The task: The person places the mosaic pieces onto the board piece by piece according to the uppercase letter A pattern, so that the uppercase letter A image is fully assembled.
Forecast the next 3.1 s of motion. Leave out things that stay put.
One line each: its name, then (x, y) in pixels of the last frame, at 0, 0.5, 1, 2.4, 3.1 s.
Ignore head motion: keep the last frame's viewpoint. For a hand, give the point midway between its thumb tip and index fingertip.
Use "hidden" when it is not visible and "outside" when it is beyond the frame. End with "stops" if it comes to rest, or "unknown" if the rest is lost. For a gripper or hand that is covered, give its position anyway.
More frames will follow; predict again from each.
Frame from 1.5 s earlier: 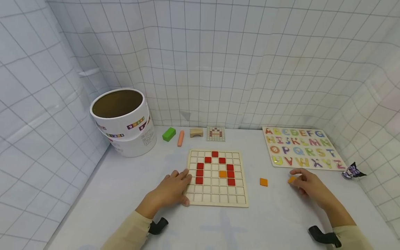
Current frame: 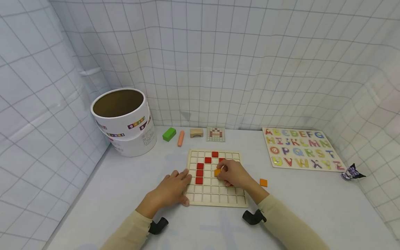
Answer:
orange square mosaic tile: (264, 183) (264, 183) (264, 183) (263, 159) (213, 164)
right hand: (211, 172) (209, 173) (251, 173) (254, 159) (206, 164)

